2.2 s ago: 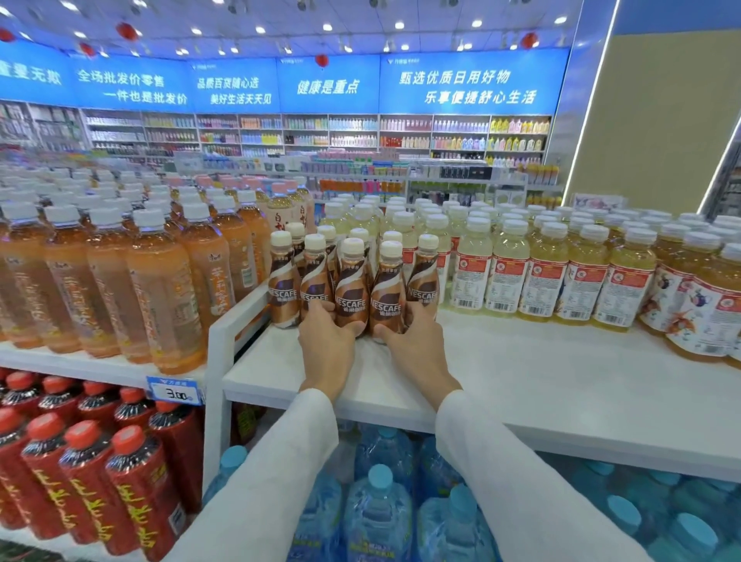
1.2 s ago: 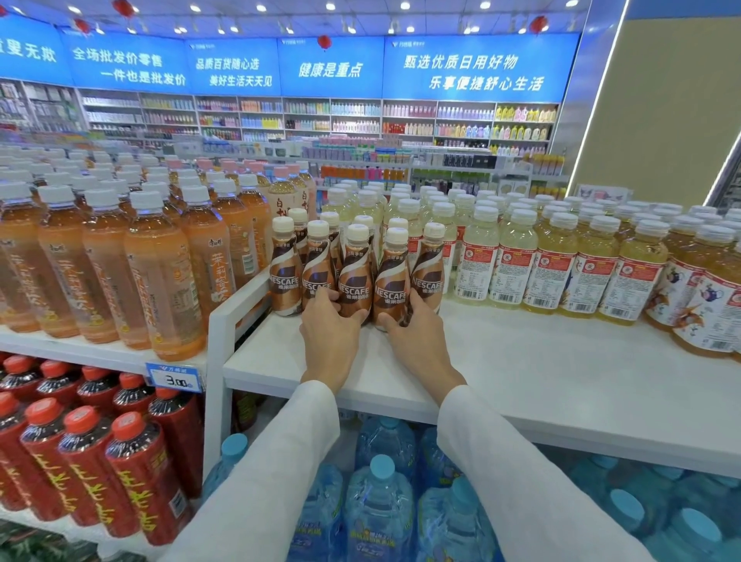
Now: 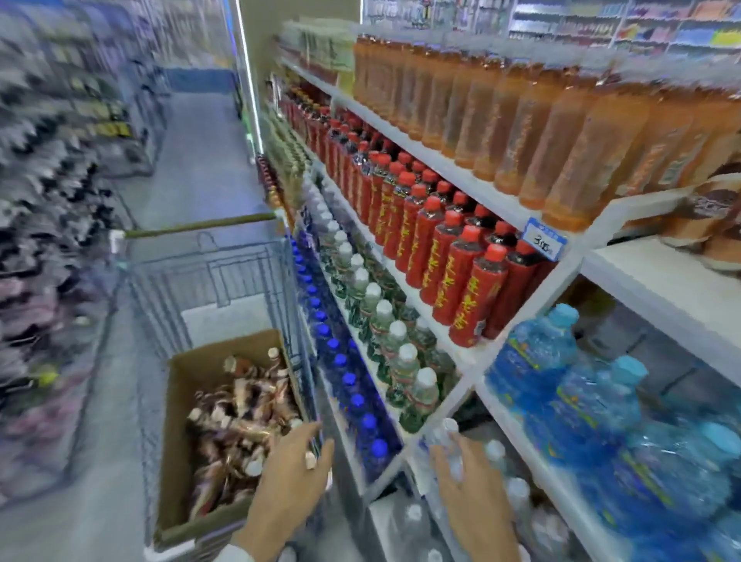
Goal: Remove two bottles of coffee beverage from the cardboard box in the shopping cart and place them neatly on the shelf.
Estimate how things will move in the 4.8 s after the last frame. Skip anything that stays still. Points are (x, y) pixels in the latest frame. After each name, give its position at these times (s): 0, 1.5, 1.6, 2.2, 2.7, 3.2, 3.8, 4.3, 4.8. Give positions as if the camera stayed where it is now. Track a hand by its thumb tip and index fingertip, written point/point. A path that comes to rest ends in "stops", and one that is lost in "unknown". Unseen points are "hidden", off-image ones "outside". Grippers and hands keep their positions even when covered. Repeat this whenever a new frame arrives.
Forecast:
brown Nescafe coffee bottle: hidden (213, 379) (213, 379) (219, 383) (168, 431) (169, 455) (197, 359) (342, 314) outside
brown Nescafe coffee bottle: hidden (238, 457) (238, 457) (238, 457) (238, 457) (232, 468) (237, 345) (383, 319) outside
left hand: (333, 442)/(326, 427) (218, 373)/(210, 377) (230, 361)/(216, 364) (231, 358)/(221, 373) (178, 427)/(181, 445) (179, 454)/(182, 464) (202, 372)/(207, 370) (339, 350)/(358, 337) (738, 521)/(731, 478)
right hand: (430, 448)/(439, 429) (355, 418)/(354, 407) (351, 443)/(350, 431) (268, 422)/(272, 416) (255, 424)/(252, 416) (247, 471)/(221, 462) (233, 343)/(238, 348) (390, 314)/(394, 319) outside

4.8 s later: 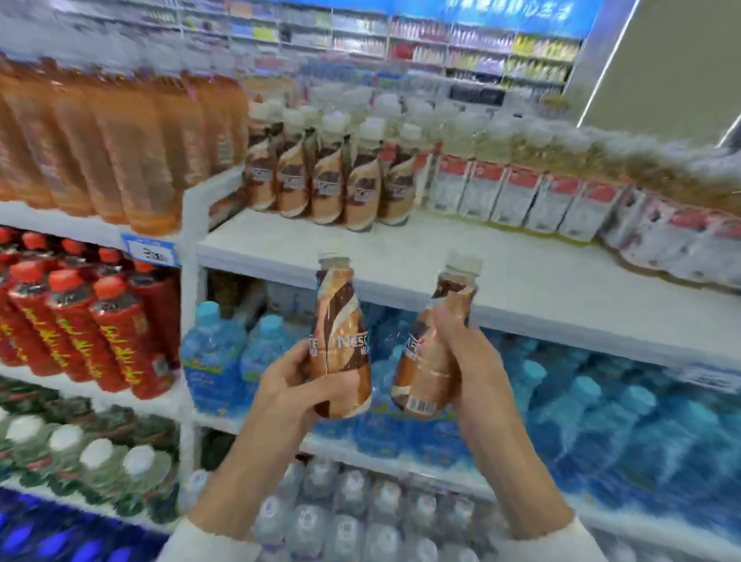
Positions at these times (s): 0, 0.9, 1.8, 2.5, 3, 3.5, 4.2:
brown Nescafe coffee bottle: (339, 338) (444, 217) (444, 216) (293, 185) (257, 167) (249, 155) (250, 160)
brown Nescafe coffee bottle: (434, 341) (500, 225) (487, 224) (406, 185) stops
left hand: (353, 391)/(350, 358) (467, 257)/(438, 221) (451, 255)/(431, 220) (307, 223)/(281, 197) (268, 206)/(243, 178) (262, 192)/(227, 164) (271, 207)/(237, 181)
right hand: (426, 311)/(417, 327) (465, 247)/(496, 229) (465, 264)/(492, 238) (394, 216)/(406, 198) (395, 215)/(409, 188) (391, 214)/(407, 189) (389, 217)/(406, 200)

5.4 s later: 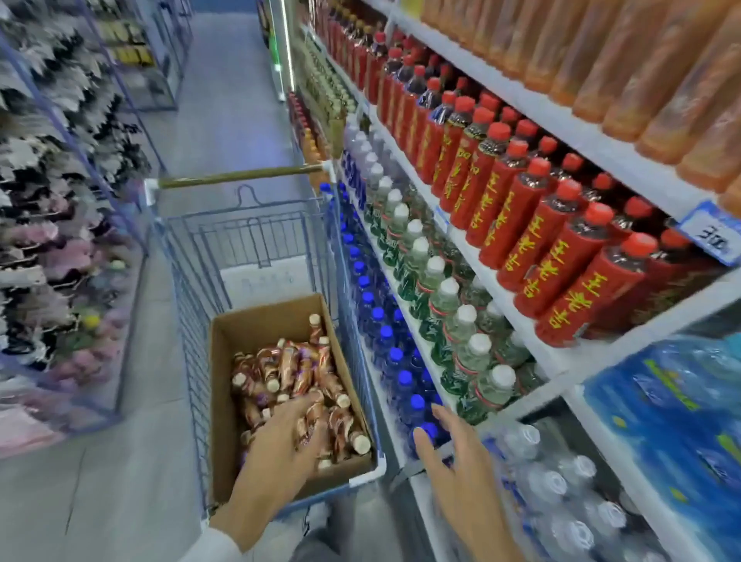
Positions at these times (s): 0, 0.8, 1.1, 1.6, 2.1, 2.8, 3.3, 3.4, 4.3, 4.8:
brown Nescafe coffee bottle: (348, 429) (348, 436) (334, 420) (223, 457) (243, 469) (305, 329) (526, 380) (611, 422) outside outside
brown Nescafe coffee bottle: hidden hidden hidden (312, 430) (310, 436) (365, 324) (669, 464) outside hidden hidden
left hand: (326, 419)/(319, 395) (329, 437)/(346, 418) (328, 430)/(325, 404) (243, 457)/(235, 454) (265, 465)/(252, 463) (317, 341)/(312, 325) (559, 405)/(546, 385) (654, 461)/(633, 429) unknown
right hand: (415, 430)/(425, 401) (371, 424)/(374, 412) (359, 419)/(363, 409) (313, 416)/(297, 408) (322, 432)/(295, 427) (359, 326)/(365, 331) (672, 473)/(661, 447) outside unknown

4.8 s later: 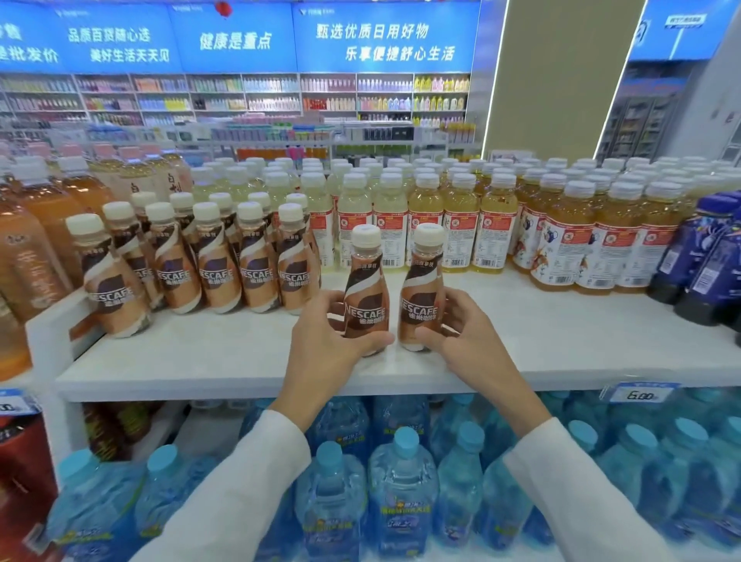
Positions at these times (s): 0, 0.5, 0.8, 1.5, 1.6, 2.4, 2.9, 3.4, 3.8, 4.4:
brown Nescafe coffee bottle: (366, 292) (351, 293) (231, 298) (164, 278) stops
brown Nescafe coffee bottle: (423, 290) (399, 297) (278, 299) (208, 279) stops
left hand: (395, 334)/(354, 296) (367, 332)/(332, 299) (251, 331)/(209, 309) (176, 309)/(135, 299) (174, 309)/(137, 300) (172, 307)/(136, 297) (173, 309)/(136, 300) (101, 476)/(73, 455) outside outside
right hand: (411, 336)/(427, 293) (386, 342)/(399, 303) (266, 340)/(278, 305) (193, 317)/(219, 287) (192, 315)/(218, 287) (194, 312)/(222, 284) (194, 314)/(225, 283) (162, 455)/(162, 416) outside outside

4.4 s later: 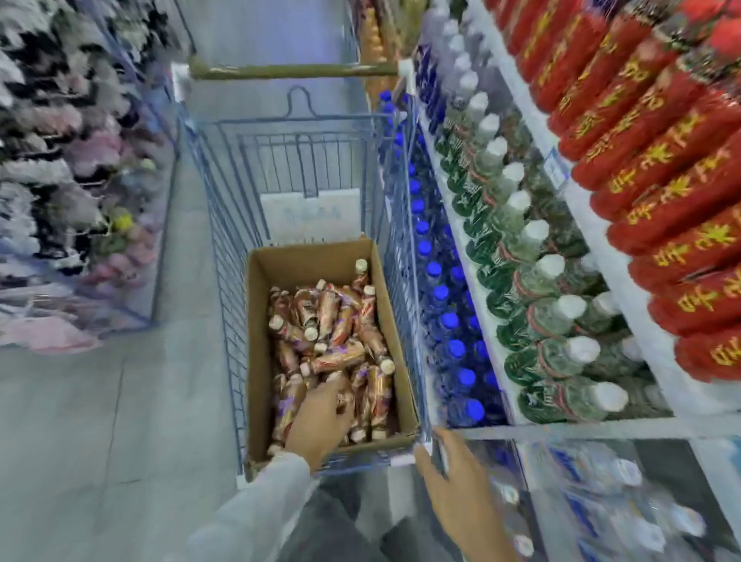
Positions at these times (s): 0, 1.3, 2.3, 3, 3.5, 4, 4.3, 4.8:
brown Nescafe coffee bottle: (339, 396) (306, 344) (255, 389) (618, 370) hidden hidden hidden hidden
brown Nescafe coffee bottle: (307, 313) (307, 313) (303, 303) outside hidden hidden hidden hidden
left hand: (349, 405)/(347, 384) (292, 337)/(290, 330) (251, 369)/(257, 369) (657, 335)/(634, 352) unknown
right hand: (417, 443)/(427, 423) (349, 338)/(348, 325) (301, 300)/(299, 293) outside unknown

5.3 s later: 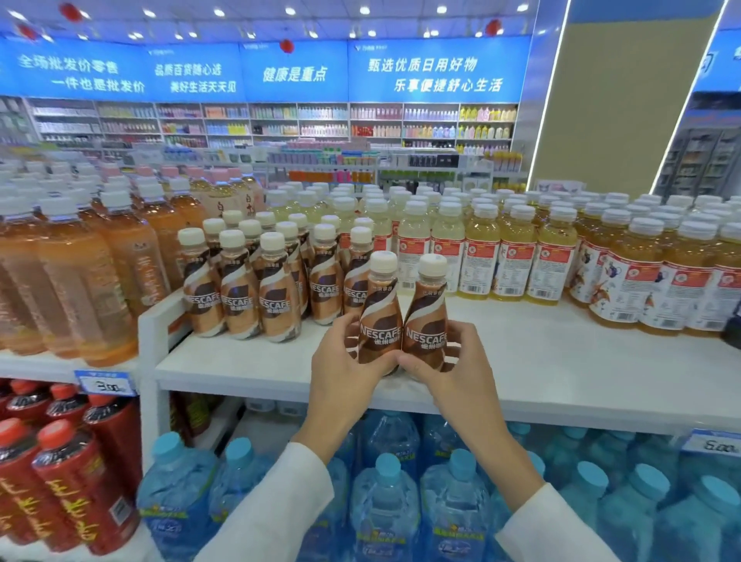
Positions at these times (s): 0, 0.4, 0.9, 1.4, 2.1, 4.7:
brown Nescafe coffee bottle: (380, 313) (315, 297) (311, 290) (312, 289) (314, 290) hidden
brown Nescafe coffee bottle: (426, 316) (348, 298) (343, 292) (345, 291) (349, 292) hidden
left hand: (400, 350)/(365, 314) (332, 327)/(297, 307) (326, 319)/(298, 311) (327, 318)/(299, 312) (327, 324)/(301, 315) outside
right hand: (397, 354)/(432, 325) (329, 332)/(369, 312) (339, 333)/(363, 304) (341, 330)/(365, 301) (340, 332)/(366, 297) outside

